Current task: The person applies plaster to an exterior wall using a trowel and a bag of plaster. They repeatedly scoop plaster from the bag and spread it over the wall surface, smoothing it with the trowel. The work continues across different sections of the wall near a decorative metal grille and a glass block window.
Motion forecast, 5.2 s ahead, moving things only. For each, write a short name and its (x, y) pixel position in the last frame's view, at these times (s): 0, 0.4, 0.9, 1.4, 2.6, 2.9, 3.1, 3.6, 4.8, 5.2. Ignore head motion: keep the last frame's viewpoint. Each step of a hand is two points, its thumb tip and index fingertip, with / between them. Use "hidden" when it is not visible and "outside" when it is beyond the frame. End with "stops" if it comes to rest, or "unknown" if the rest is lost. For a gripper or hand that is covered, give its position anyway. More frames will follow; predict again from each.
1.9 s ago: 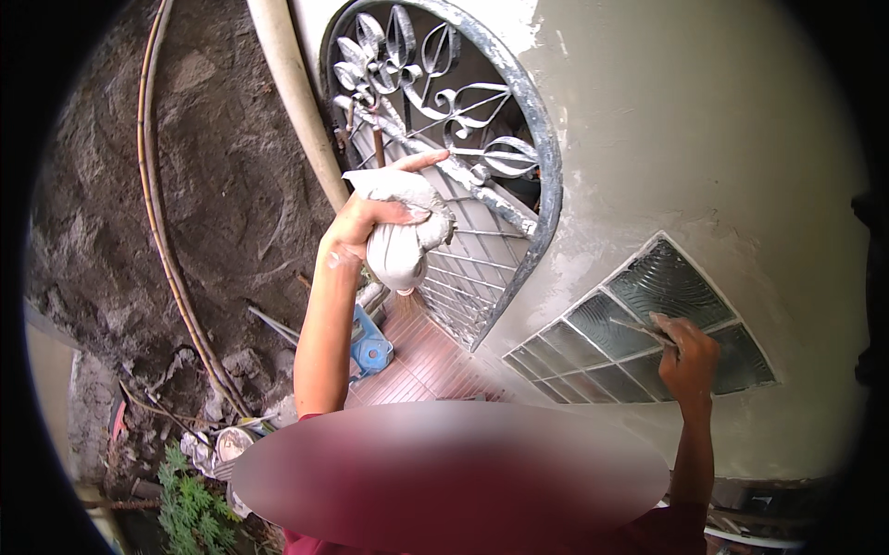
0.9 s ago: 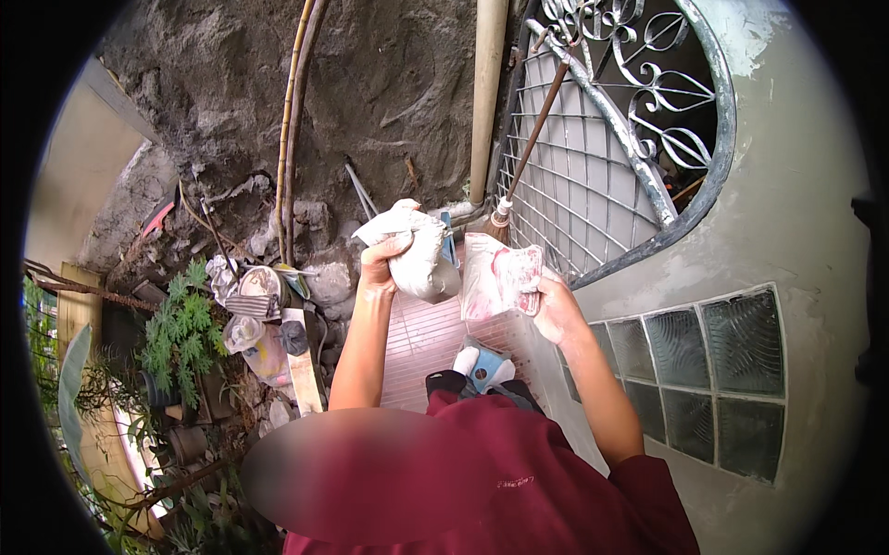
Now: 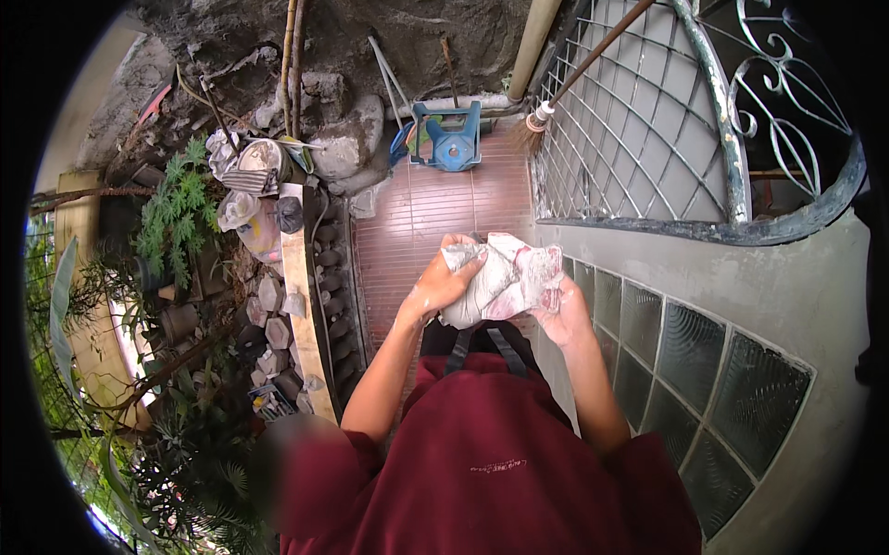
white plaster bag: (476, 287) (482, 279) (475, 255) (480, 240) (523, 235) (517, 252) (534, 234) (545, 237) (563, 234) (564, 218)
plaster-covered red flat trowel: (526, 277) (530, 269) (538, 264) (552, 249) (569, 263) (583, 265) (581, 276) (581, 285) (620, 281) (627, 279)
left hand: (483, 258)/(474, 248) (506, 270)/(498, 246) (497, 250)/(485, 228) (507, 233)/(487, 209) (548, 237)/(539, 209) (543, 257)/(539, 229) (564, 239)/(557, 210) (577, 248)/(580, 214) (593, 239)/(598, 213) (589, 230)/(597, 194)
right hand: (550, 268)/(526, 261) (557, 261)/(536, 251) (565, 252)/(551, 237) (583, 248)/(571, 230) (594, 273)/(590, 251) (604, 278)/(605, 257) (605, 287)/(602, 265) (609, 294)/(606, 272) (647, 286)/(638, 262) (650, 294)/(643, 271)

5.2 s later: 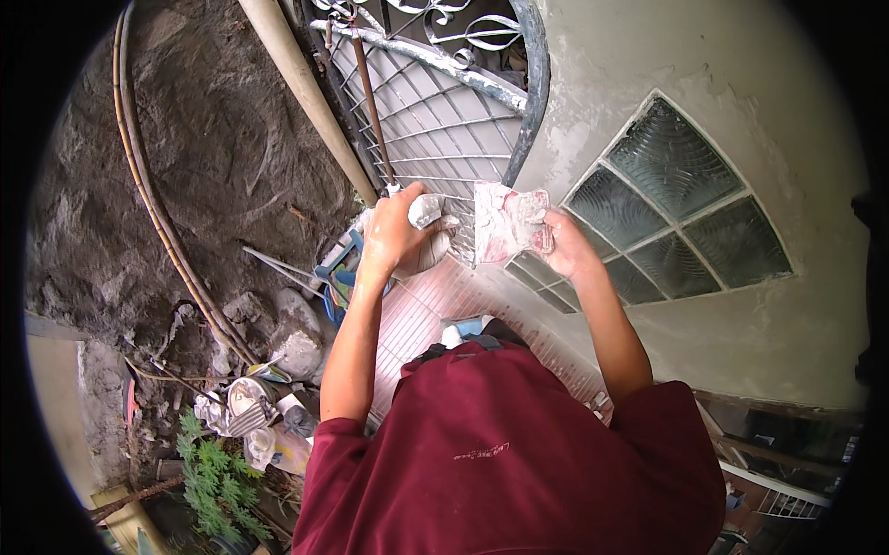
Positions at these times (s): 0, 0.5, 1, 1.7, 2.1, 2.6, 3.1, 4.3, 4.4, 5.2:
white plaster bag: (426, 233) (408, 243) (457, 278) (457, 277) (440, 276) (433, 280) (430, 293) (445, 289) (444, 292) (410, 269)
plaster-covered red flat trowel: (510, 222) (580, 129) outside outside outside (593, 62) (611, 4) (609, 35) (595, 44) (465, 229)
left hand: (446, 223)/(429, 200) (371, 211)/(394, 201) (410, 261)/(426, 250) (415, 268)/(426, 256) (403, 267)/(411, 257) (396, 271)/(404, 260) (393, 279)/(404, 269) (415, 265)/(429, 258) (414, 267)/(429, 259) (411, 262)/(409, 237)
right hand: (531, 212)/(513, 207) (602, 139)/(590, 114) outside outside outside (617, 89)/(588, 65) (639, 15)/outside (634, 51)/(640, 15) (620, 47)/(626, 11) (485, 227)/(472, 207)

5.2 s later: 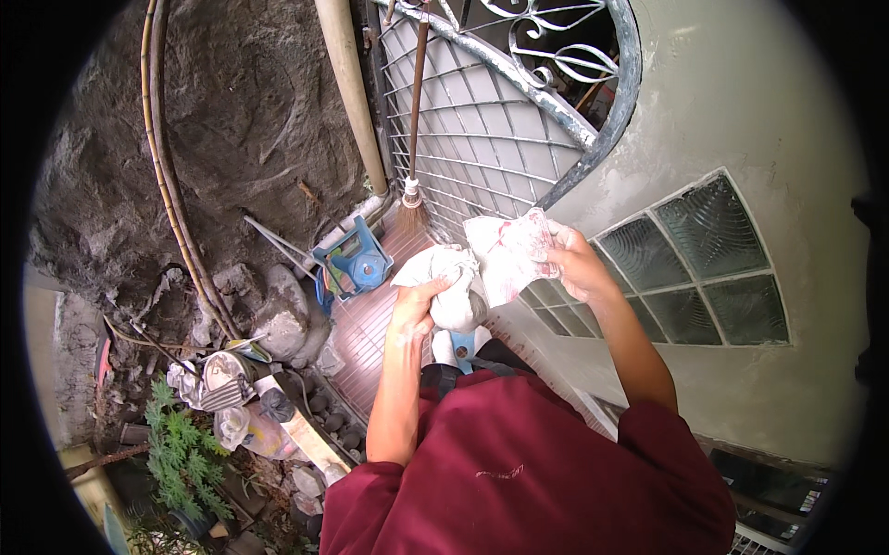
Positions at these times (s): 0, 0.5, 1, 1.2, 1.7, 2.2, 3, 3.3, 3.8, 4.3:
white plaster bag: (450, 284) (450, 279) (463, 270) (469, 277) (481, 272) (488, 266) (466, 264) (459, 272) (471, 304) (476, 301)
plaster-covered red flat trowel: (511, 253) (511, 262) (534, 252) (532, 259) (544, 260) (537, 277) (555, 263) (596, 226) (694, 60) outside
left hand: (454, 278)/(452, 249) (463, 269)/(462, 253) (478, 262)/(479, 246) (485, 276)/(489, 260) (499, 273)/(504, 258) (506, 266)/(508, 252) (478, 252)/(482, 242) (432, 243)/(436, 230) (436, 282)/(441, 270) (441, 286)/(451, 274)
right hand: (533, 255)/(521, 231) (532, 269)/(522, 240) (554, 257)/(547, 234) (552, 263)/(544, 237) (562, 266)/(555, 241) (550, 279)/(541, 256) (574, 275)/(566, 254) (623, 233)/(606, 209) (715, 90)/(683, 63) (670, 7)/outside

